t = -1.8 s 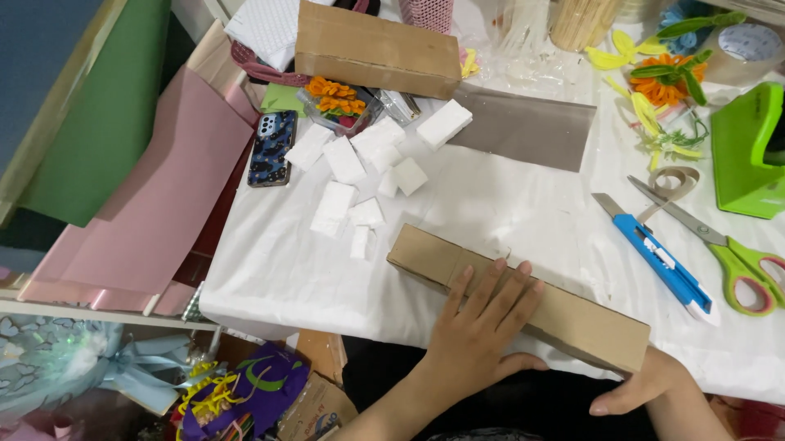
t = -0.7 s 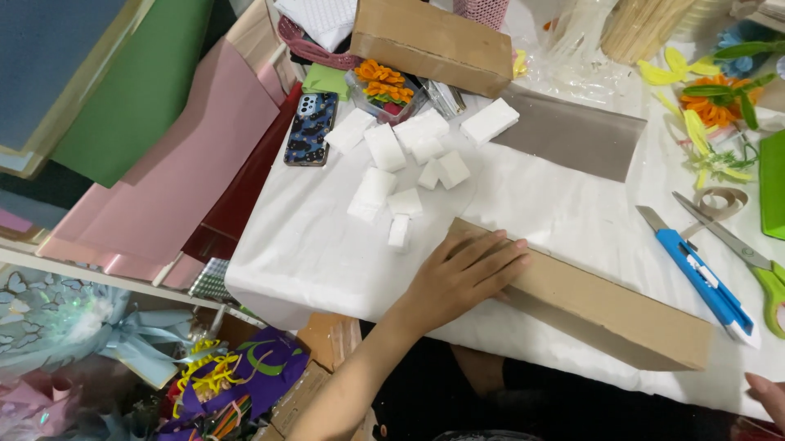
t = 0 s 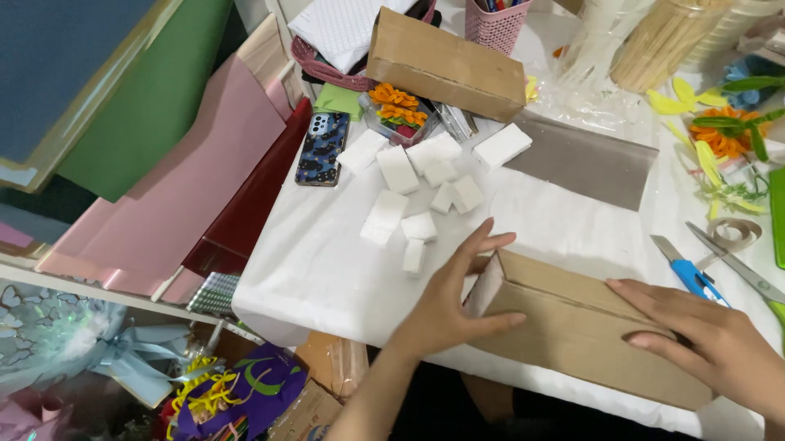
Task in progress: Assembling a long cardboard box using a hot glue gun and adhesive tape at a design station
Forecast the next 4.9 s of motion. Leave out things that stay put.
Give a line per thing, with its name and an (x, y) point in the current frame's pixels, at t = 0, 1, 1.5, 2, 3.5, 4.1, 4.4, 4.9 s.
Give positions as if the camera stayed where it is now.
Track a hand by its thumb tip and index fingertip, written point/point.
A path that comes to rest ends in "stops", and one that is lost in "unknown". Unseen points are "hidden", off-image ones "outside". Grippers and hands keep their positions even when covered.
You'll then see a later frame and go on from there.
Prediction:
long cardboard box with white foam core: (589, 328) outside outside outside outside (599, 347) (565, 283) (578, 267)
left hand: (523, 330)/(501, 236) outside outside outside outside/(623, 371) (590, 288)/(585, 263) (567, 219)/(540, 183) outside
right hand: (629, 341)/(617, 279) outside outside outside outside outside outside outside

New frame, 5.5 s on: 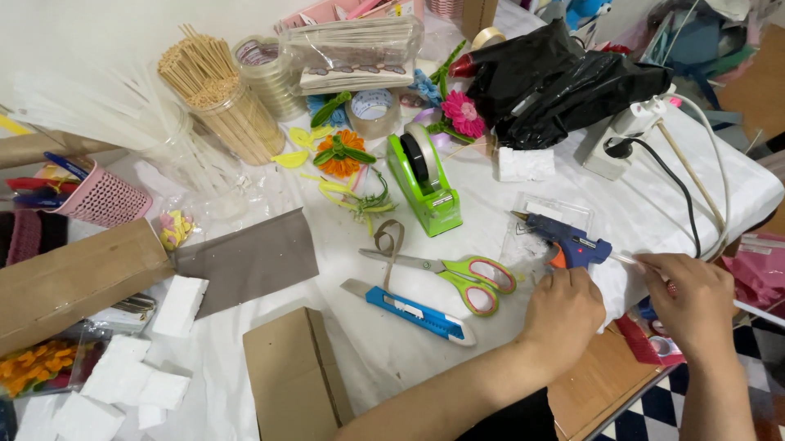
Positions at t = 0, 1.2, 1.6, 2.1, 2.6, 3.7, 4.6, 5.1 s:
long cardboard box with white foam core: (296, 380) (320, 439) outside outside outside outside outside outside
green tape dispenser: (423, 179) (423, 179) (423, 179) (423, 179) (423, 179) (446, 170) (313, 343) (312, 348)
left hand: (573, 307)/(576, 289) (268, 386)/(244, 372) outside outside outside outside (253, 395)/(265, 362) outside
right hand: (643, 270)/(640, 265) (368, 392)/(367, 347) outside/(406, 396) outside outside (462, 205)/(475, 186) (349, 397)/(364, 342) (378, 376)/(378, 370)

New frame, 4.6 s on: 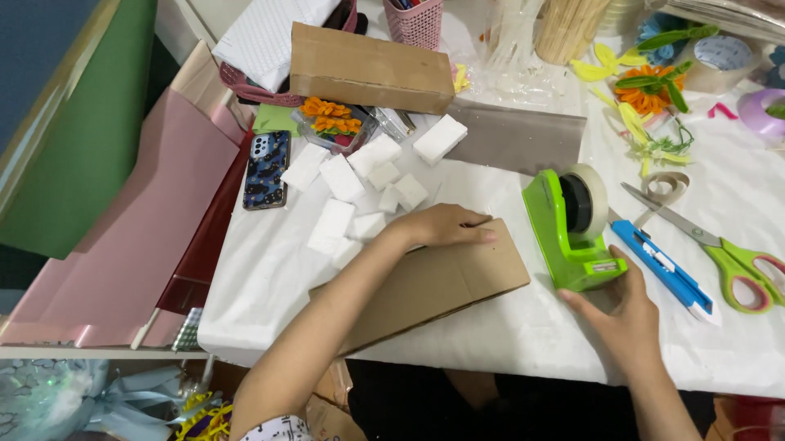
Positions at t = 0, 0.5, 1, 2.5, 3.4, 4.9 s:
long cardboard box with white foam core: (423, 284) (418, 286) (422, 286) (470, 390) (515, 360) (513, 356)
left hand: (492, 238)/(490, 224) (484, 281)/(484, 275) (502, 311)/(479, 229) (518, 388)/(486, 265) (579, 336)/(564, 321) (575, 330)/(565, 316)
right hand: (571, 290)/(612, 257) (648, 284)/(649, 280) (610, 258)/(610, 253) (714, 319)/(695, 329) (667, 376)/(658, 376) (658, 375)/(652, 386)

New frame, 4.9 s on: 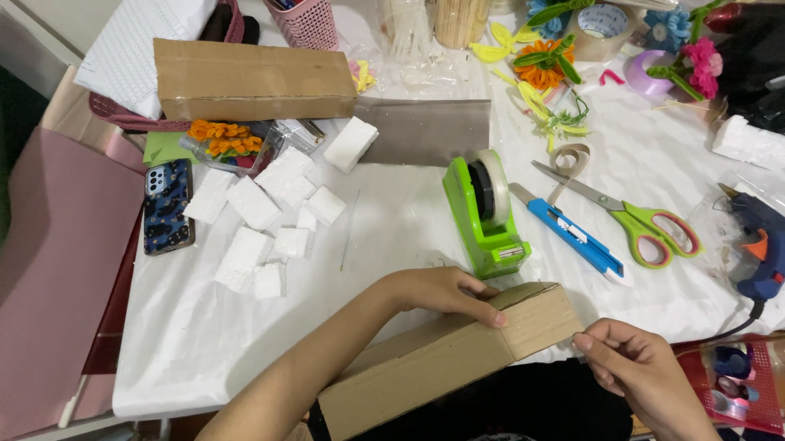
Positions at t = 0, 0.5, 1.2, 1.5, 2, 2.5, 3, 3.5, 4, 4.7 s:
long cardboard box with white foam core: (448, 358) (447, 358) (450, 351) (449, 351) (448, 353) (445, 351) (439, 329) (438, 336) (415, 333) (429, 343)
left hand: (496, 324)/(495, 303) (498, 323)/(492, 301) (501, 316)/(493, 301) (499, 317)/(493, 304) (498, 317)/(489, 308) (494, 324)/(480, 311) (496, 356)/(476, 277) (477, 341)/(473, 312) (456, 330)/(460, 304) (466, 360)/(473, 333)
right hand: (584, 342)/(581, 353) (582, 343)/(580, 346) (595, 349)/(587, 353) (600, 348)/(592, 353) (573, 334)/(573, 345) (560, 332)/(569, 316) (551, 333)/(569, 274) (547, 356)/(540, 264) (530, 276)/(516, 234) (574, 329)/(548, 314)

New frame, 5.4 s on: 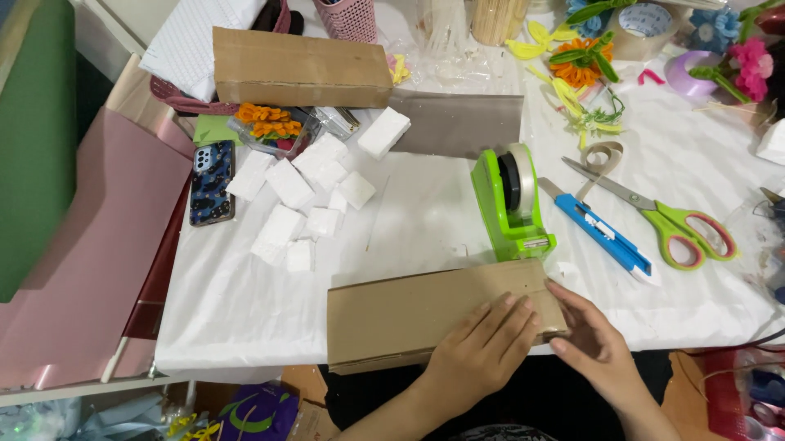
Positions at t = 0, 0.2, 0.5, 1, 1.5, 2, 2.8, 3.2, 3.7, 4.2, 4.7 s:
long cardboard box with white foam core: (444, 316) (444, 313) (444, 309) (446, 308) (444, 308) (442, 310) (445, 306) (443, 297) (444, 298) (445, 301) (451, 315)
left hand: (520, 343)/(530, 314) (517, 344)/(528, 317) (519, 344)/(530, 320) (522, 348)/(529, 330) (520, 351)/(527, 332) (518, 355)/(527, 336) (482, 340)/(506, 277) (495, 328)/(510, 294) (503, 333)/(490, 267) (501, 333)/(492, 270) (489, 318)/(495, 291)
right hand: (549, 347)/(551, 291) (582, 297)/(568, 281) (568, 294)/(551, 281) (559, 295)/(542, 275) (548, 319)/(549, 272) (547, 293)/(548, 272) (545, 318)/(552, 263) (546, 329)/(556, 268) (547, 330)/(583, 265) (522, 334)/(548, 264) (532, 330)/(547, 271)

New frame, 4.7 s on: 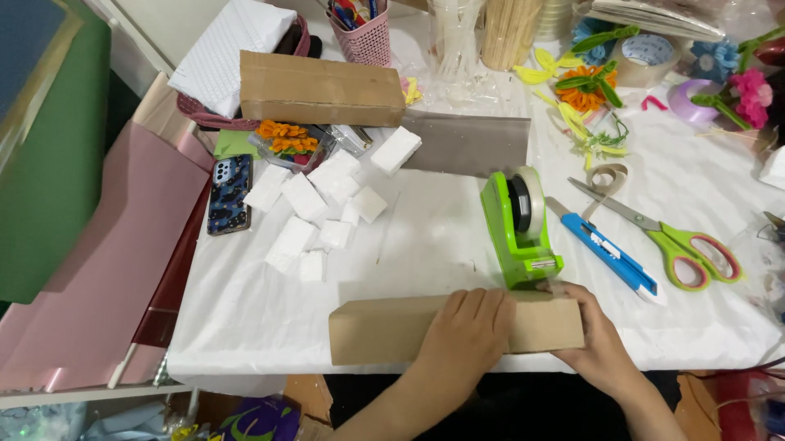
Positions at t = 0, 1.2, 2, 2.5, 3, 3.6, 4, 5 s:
long cardboard box with white foam core: (456, 327) (461, 331) (461, 342) (460, 343) (458, 348) stops
left hand: (495, 330)/(501, 303) (496, 378)/(485, 293) (493, 391)/(486, 304) (495, 392)/(489, 307) (481, 397)/(497, 311) stops
right hand: (537, 345)/(551, 286) (598, 283)/(584, 287) (559, 292)/(552, 307) (553, 292)/(552, 316) (559, 343)/(555, 330) (569, 329)/(567, 305) (548, 390)/(572, 286) (562, 314)/(550, 324)

